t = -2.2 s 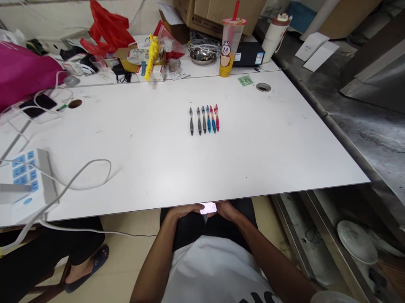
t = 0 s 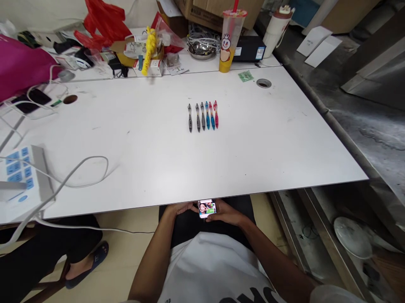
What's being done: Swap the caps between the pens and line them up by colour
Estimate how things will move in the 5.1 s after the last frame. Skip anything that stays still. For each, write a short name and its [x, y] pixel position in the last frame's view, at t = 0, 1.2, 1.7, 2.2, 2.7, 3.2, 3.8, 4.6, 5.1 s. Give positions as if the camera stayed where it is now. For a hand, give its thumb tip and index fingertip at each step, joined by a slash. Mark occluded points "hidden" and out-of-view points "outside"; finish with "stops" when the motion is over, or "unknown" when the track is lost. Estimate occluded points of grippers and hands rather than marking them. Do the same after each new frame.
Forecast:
smartphone: [207, 208] hidden hidden hidden [259, 99] stops
red pen: [216, 114] [216, 114] [216, 114] [216, 114] [216, 114] [211, 102] [182, 117] [184, 120] [187, 118]
left hand: [202, 200]/[208, 198] [193, 193]/[205, 192] [203, 208]/[208, 204] [199, 229]/[219, 217] [179, 120]/[187, 120] [175, 119]/[180, 118] [182, 112]/[183, 116] [180, 112]/[182, 119] [176, 113]/[180, 119]

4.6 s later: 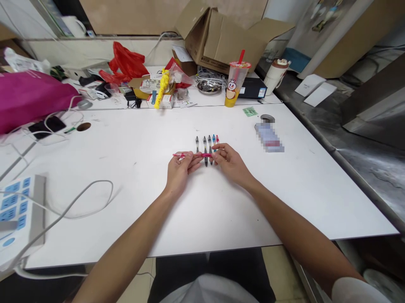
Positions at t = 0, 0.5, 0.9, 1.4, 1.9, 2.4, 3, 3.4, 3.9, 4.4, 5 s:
left hand: [193, 150]/[194, 154] [188, 149]/[191, 155] [180, 147]/[181, 152] [180, 145]/[179, 150] [186, 146]/[183, 151] [177, 144]/[180, 149] [184, 146]/[185, 152] [187, 148]/[186, 152] [196, 154]/[194, 155] [191, 151]/[189, 152] [190, 150]/[190, 153]
right hand: [211, 157]/[212, 150] [212, 157]/[212, 154] [223, 147]/[222, 146] [220, 149]/[221, 152] [214, 154]/[215, 157] [218, 151]/[219, 154] [218, 152]/[214, 150] [214, 158]/[209, 155] [209, 160]/[208, 161] [210, 160]/[210, 160] [210, 159]/[210, 164]

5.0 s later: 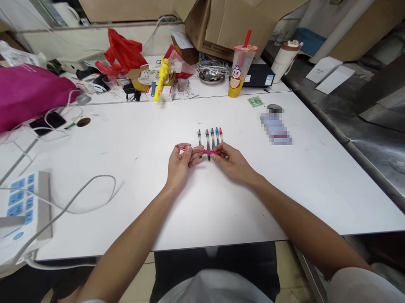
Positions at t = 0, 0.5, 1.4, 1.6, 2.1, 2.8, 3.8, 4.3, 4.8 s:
red pen: [197, 151] [198, 152] [197, 158] [204, 148] [227, 139] stops
blue pen with pink top: [221, 136] [221, 136] [221, 136] [221, 136] [221, 136] [223, 144] [221, 147] [200, 154] [207, 145]
blue pen: [218, 137] [218, 137] [218, 137] [218, 137] [218, 137] [218, 137] [212, 144] [213, 139] [213, 139]
left hand: [192, 144]/[191, 148] [193, 145]/[191, 148] [194, 147]/[186, 135] [199, 148]/[190, 135] [185, 143]/[187, 169] [192, 145]/[194, 168] [193, 145]/[196, 168] [193, 144]/[195, 145] [192, 145]/[190, 151]
right hand: [213, 153]/[213, 159] [211, 156]/[210, 161] [206, 167]/[212, 173] [210, 162]/[220, 170] [228, 147]/[234, 156] [221, 151]/[225, 155] [220, 155]/[225, 160] [208, 155]/[209, 162] [206, 157]/[207, 158]

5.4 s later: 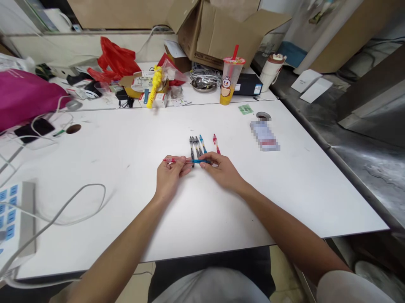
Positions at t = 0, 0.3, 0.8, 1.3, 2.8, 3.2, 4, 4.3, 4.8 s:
left hand: [185, 155]/[183, 160] [179, 152]/[182, 160] [171, 149]/[172, 155] [177, 151]/[175, 157] [181, 153]/[180, 157] [179, 151]/[177, 156] [187, 156]/[183, 157] [186, 155]/[182, 156] [184, 154]/[183, 158]
right hand: [202, 164]/[200, 161] [206, 164]/[205, 166] [219, 152]/[219, 150] [205, 162]/[206, 160] [206, 160]/[203, 160] [207, 163]/[204, 159] [201, 165]/[200, 162] [202, 164]/[201, 164] [202, 161]/[207, 175]

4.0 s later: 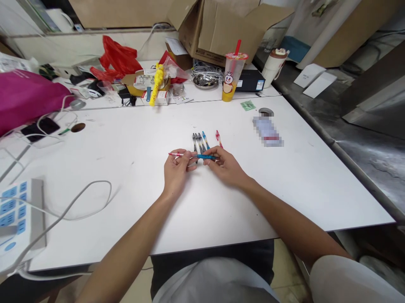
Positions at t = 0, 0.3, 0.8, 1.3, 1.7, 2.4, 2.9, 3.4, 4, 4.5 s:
blue pen with pink top: [193, 156] [191, 155] [191, 155] [186, 159] [195, 153] [215, 147] stops
left hand: [191, 151]/[186, 153] [189, 150]/[185, 152] [188, 150]/[187, 153] [180, 149]/[171, 140] [191, 151]/[177, 137] [188, 153]/[190, 153] stops
right hand: [205, 160]/[203, 158] [205, 159]/[205, 160] [206, 156]/[211, 170] [208, 157]/[208, 165] [204, 166]/[214, 175] [249, 130]/[251, 129] [255, 128]/[265, 120] unknown

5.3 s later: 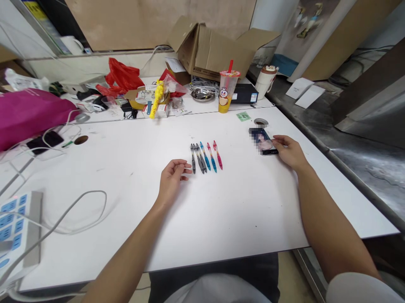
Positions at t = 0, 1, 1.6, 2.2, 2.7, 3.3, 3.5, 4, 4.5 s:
blue pen: [206, 157] [206, 157] [206, 157] [206, 157] [206, 157] [206, 157] [206, 157] [192, 159] [187, 166]
right hand: [272, 143]/[272, 138] [270, 152]/[269, 138] [256, 146]/[249, 140] [217, 171]/[209, 160] [218, 170]/[210, 161] [209, 156]/[212, 159] [205, 157]/[211, 161] [199, 161]/[202, 167] [196, 168]/[203, 184]

